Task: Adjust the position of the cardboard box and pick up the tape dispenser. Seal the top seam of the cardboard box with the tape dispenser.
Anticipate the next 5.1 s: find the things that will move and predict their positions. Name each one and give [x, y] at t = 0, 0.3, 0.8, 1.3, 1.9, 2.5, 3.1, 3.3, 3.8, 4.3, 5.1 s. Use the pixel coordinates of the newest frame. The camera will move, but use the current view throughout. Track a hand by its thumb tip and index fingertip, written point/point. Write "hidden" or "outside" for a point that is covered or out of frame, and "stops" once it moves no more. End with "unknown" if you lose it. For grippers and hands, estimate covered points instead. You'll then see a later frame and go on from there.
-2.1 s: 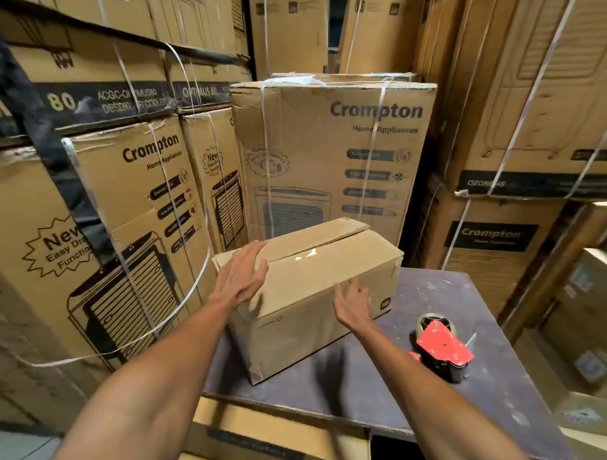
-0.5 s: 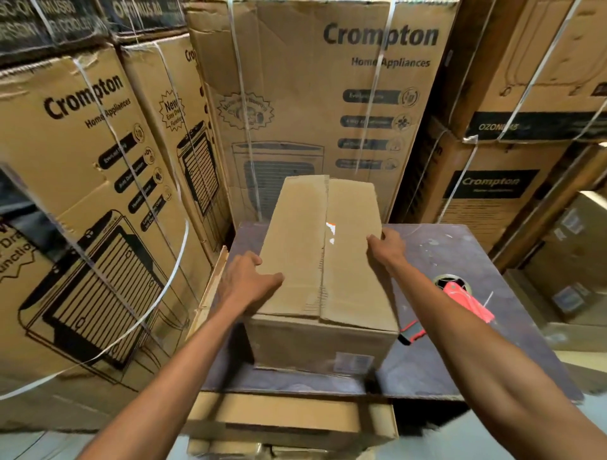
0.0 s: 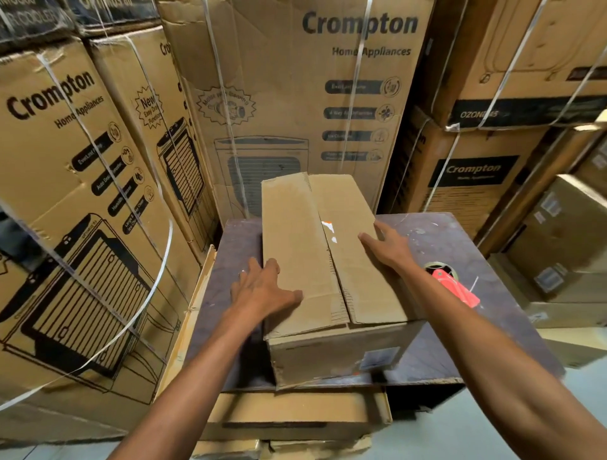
red tape dispenser: [451, 286] [451, 286] [446, 294] [446, 292] [420, 248] [400, 179] [366, 150] [360, 137] [332, 131] [320, 133] [316, 157]
left hand: [302, 291]/[278, 270] [344, 253]/[335, 230] [340, 258]/[334, 238] [340, 258]/[334, 239] [344, 258]/[335, 238] [338, 220]/[331, 205] [333, 166]/[330, 151] [320, 169]/[313, 159] [305, 159]/[298, 133] [296, 162]/[302, 155] [291, 175]/[300, 172]
right hand: [362, 233]/[375, 225] [370, 233]/[380, 229] [415, 313]/[424, 330] [413, 311]/[425, 318] [407, 276]/[413, 283] [404, 193]/[393, 194] [375, 155]/[365, 155] [368, 140]/[358, 142] [338, 137]/[330, 139] [322, 141]/[317, 142] [312, 168]/[309, 176]

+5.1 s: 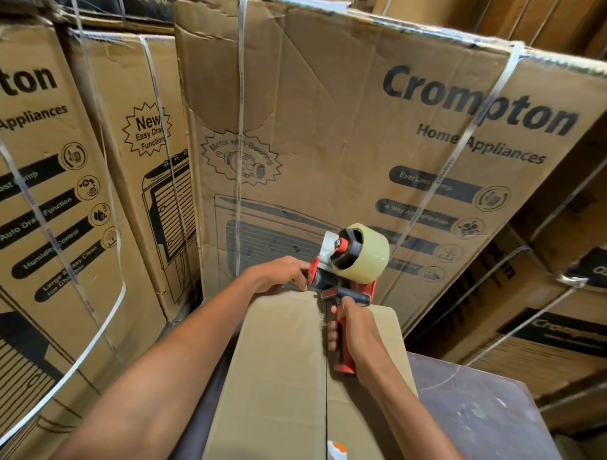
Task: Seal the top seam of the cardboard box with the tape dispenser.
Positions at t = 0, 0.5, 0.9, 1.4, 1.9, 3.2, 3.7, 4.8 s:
red tape dispenser: [349, 283] [336, 284] [348, 279] [351, 276] [349, 280] [333, 306] [333, 324] [335, 404]
left hand: [303, 289]/[318, 286] [299, 296]/[300, 297] [310, 293]/[316, 292] [314, 297]/[299, 299] [295, 291]/[304, 297] [295, 291]/[297, 292] [309, 298]/[303, 300] [301, 336]/[297, 345]
right hand: [339, 303]/[329, 318] [327, 307]/[318, 323] [339, 308]/[331, 309] [345, 297]/[334, 300] [344, 306]/[331, 320] [334, 313]/[305, 352] [338, 334]/[322, 385] [341, 419]/outside

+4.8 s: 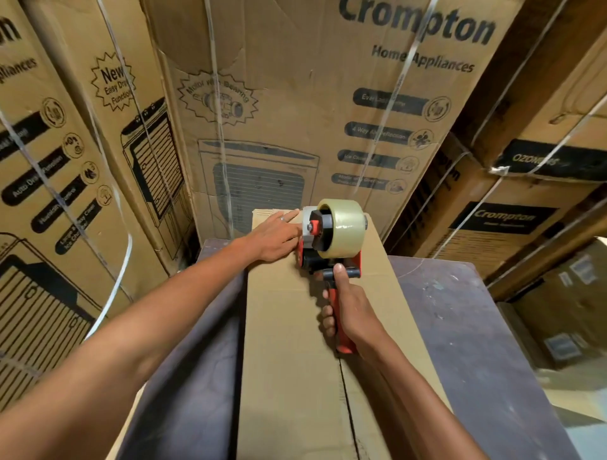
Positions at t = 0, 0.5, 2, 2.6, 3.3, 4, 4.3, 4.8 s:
red tape dispenser: [332, 256] [332, 259] [345, 333] [367, 397] [374, 430] outside outside outside
left hand: [299, 237]/[296, 245] [299, 234]/[293, 237] [302, 279]/[309, 281] [312, 281]/[330, 270] [307, 347]/[298, 350] [318, 363]/[313, 366] [319, 358]/[330, 329] [315, 421]/[315, 412]
right hand: [337, 263]/[325, 301] [338, 265]/[326, 303] [358, 343]/[348, 395] [380, 419]/outside [385, 449]/outside outside outside outside

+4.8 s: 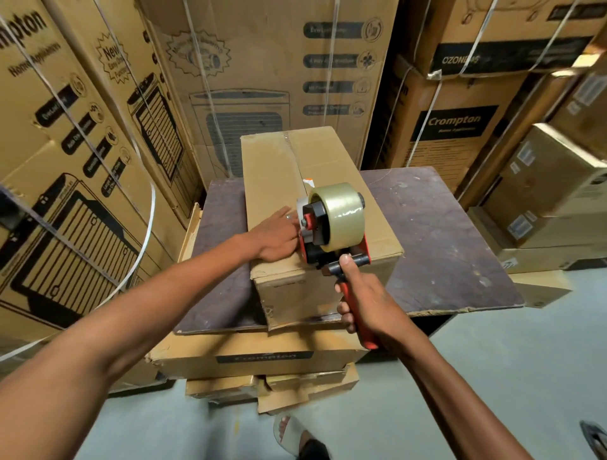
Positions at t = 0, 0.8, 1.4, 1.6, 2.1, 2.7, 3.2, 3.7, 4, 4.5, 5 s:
red tape dispenser: [334, 245] [336, 235] [332, 205] [336, 213] [340, 221] [335, 191] [329, 178] [336, 196] [332, 181] [354, 203] [382, 254]
left hand: [299, 237]/[301, 241] [308, 266]/[313, 227] [304, 239]/[295, 212] [305, 238]/[299, 212] [302, 242]/[296, 175] [303, 240]/[300, 220] [307, 243]/[302, 213] [311, 242]/[294, 221] [309, 240]/[294, 227] [310, 241]/[301, 215] [309, 244]/[341, 218]
right hand: [342, 252]/[338, 292] [342, 240]/[335, 281] [338, 213]/[334, 253] [342, 220]/[342, 262] [340, 242]/[359, 245] [311, 221]/[328, 195] [330, 160]/[330, 185] [334, 172]/[342, 198] [320, 154]/[334, 170] [359, 170]/[365, 194] [352, 231]/[373, 245]

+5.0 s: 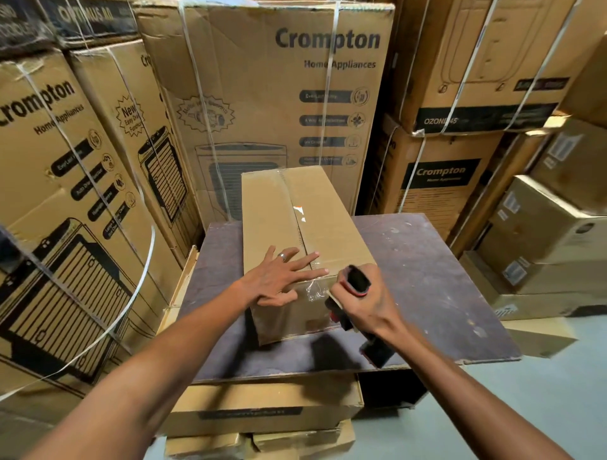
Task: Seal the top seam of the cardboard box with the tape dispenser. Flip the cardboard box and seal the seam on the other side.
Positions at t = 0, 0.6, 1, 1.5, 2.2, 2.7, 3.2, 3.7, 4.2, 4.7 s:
plain brown cardboard box: [303, 251] [303, 251] [303, 251] [285, 250] [248, 263] [248, 260] [256, 253] [255, 248] stops
red tape dispenser: [358, 313] [415, 311] [408, 309] [395, 284] stops
left hand: [297, 294]/[328, 269] [296, 293]/[328, 285] [298, 300]/[319, 298] [329, 309]/[328, 253] [279, 251]/[262, 231] [297, 255]/[285, 234] [266, 255]/[257, 235] [241, 253]/[242, 235] [186, 256]/[160, 244] [171, 252]/[148, 248]
right hand: [335, 285]/[355, 299] [371, 333]/[377, 333] [356, 342]/[362, 325] [332, 255]/[342, 267] [324, 246]/[326, 246] [319, 245]/[327, 239] [332, 220]/[336, 217] [243, 260]/[247, 241] [252, 257]/[253, 244] [252, 258]/[244, 245]

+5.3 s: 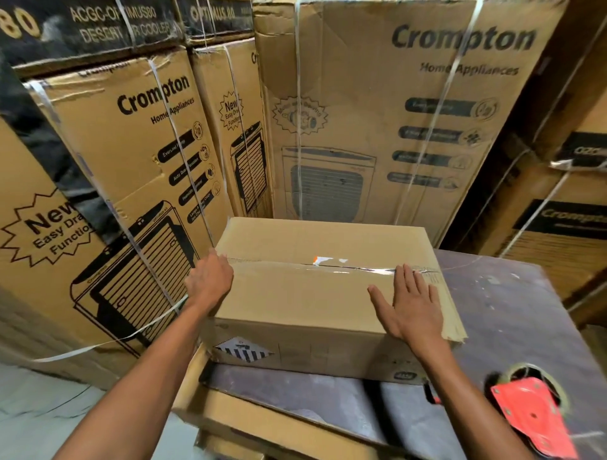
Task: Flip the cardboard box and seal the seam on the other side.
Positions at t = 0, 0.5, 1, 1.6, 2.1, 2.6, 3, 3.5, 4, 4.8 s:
red tape dispenser: [526, 410] [526, 410] [526, 410] [526, 410] [520, 386] [516, 371] [489, 303] [556, 176] [524, 147] [490, 147]
left hand: [222, 255]/[215, 261] [226, 259]/[206, 246] [307, 282]/[297, 255] [433, 291]/[426, 264] [425, 292]/[425, 264] [426, 293]/[424, 265] [426, 292]/[426, 263] [439, 238]/[412, 205] [415, 223]/[418, 213] [409, 217]/[411, 184]
right hand: [373, 286]/[402, 265] [388, 273]/[435, 266] [439, 279]/[429, 267] [467, 330]/[453, 322] unknown

